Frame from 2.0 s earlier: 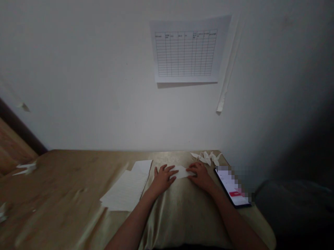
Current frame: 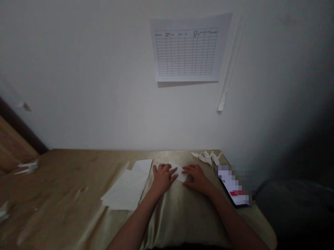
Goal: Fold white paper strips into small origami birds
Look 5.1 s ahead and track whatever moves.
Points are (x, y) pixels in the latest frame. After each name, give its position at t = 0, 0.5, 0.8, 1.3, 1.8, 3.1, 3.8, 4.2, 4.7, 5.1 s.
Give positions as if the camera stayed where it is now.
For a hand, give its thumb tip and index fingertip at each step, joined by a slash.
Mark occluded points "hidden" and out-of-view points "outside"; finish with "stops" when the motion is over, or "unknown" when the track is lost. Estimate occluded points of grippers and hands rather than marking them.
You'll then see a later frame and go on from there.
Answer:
left hand: (177, 176)/(178, 169) (173, 175)/(176, 170) (173, 175)/(176, 169) (176, 178)/(178, 170) (178, 181)/(178, 170) (181, 180)/(179, 172) stops
right hand: (184, 186)/(181, 174) (186, 178)/(182, 175) (185, 176)/(180, 175) (187, 172)/(184, 175) (190, 172)/(189, 173) (187, 170)/(187, 171) stops

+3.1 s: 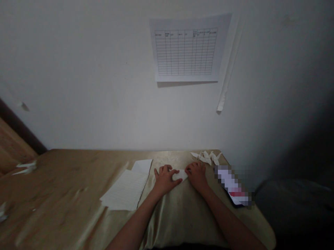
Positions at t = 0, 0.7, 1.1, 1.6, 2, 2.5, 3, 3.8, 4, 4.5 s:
right hand: (187, 170)/(186, 171) (187, 168)/(187, 170) (186, 169)/(186, 169) (187, 169)/(187, 169) (188, 169)/(188, 169) (184, 175)/(188, 169) (192, 170)/(193, 166) (196, 168)/(193, 168) (196, 168)/(193, 168) (192, 172)/(191, 169)

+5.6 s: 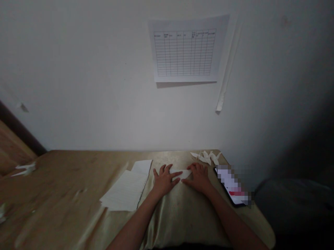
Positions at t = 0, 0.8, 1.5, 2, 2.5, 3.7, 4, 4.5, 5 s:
right hand: (183, 180)/(187, 170) (192, 172)/(192, 168) (196, 168)/(193, 167) (194, 170)/(193, 167) (185, 179)/(187, 169) (192, 171)/(190, 168) (195, 170)/(191, 168) (194, 169)/(189, 168) (187, 172)/(185, 171)

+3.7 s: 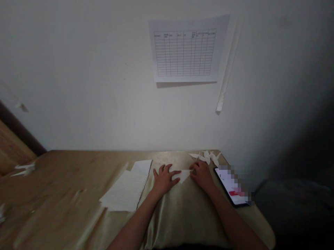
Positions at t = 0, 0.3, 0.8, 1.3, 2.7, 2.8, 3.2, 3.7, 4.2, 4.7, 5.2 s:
left hand: (178, 180)/(180, 172) (178, 180)/(180, 172) (177, 180)/(178, 169) (177, 180)/(179, 168) (181, 176)/(182, 167) (182, 176)/(182, 167) (181, 173)/(181, 167) (178, 174)/(180, 166) (174, 175)/(179, 170) (177, 176)/(180, 173) (181, 181)/(181, 174)
right hand: (192, 172)/(190, 169) (195, 170)/(191, 168) (194, 169)/(189, 168) (187, 172)/(185, 171) (185, 172)/(186, 163) unknown

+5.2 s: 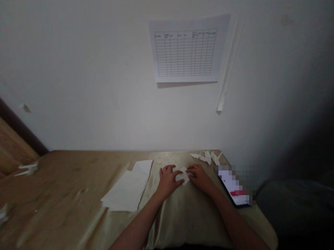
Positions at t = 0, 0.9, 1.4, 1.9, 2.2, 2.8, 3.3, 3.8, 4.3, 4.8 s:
left hand: (182, 182)/(183, 174) (184, 182)/(184, 170) (185, 182)/(184, 167) (185, 182)/(184, 167) (185, 181)/(184, 167) (186, 182)/(184, 167) (184, 182)/(184, 168) (179, 183)/(177, 175) (177, 182)/(175, 176) (183, 180)/(184, 168)
right hand: (190, 176)/(185, 172) (190, 177)/(186, 172) (190, 177)/(185, 169) (190, 177)/(184, 169) (190, 176)/(188, 173) (188, 175)/(192, 176) (189, 176)/(185, 169) (189, 176)/(187, 169) (189, 175)/(187, 169) (189, 176)/(185, 167)

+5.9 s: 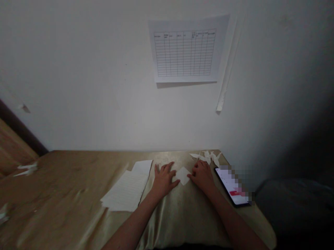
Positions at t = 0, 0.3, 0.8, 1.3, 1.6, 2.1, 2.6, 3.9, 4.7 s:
left hand: (178, 182)/(176, 177) (179, 182)/(177, 174) (180, 184)/(179, 176) (178, 182)/(178, 177) (179, 182)/(178, 177) (179, 181)/(177, 170) (181, 187)/(178, 175) (184, 187)/(179, 175) (181, 185)/(179, 177)

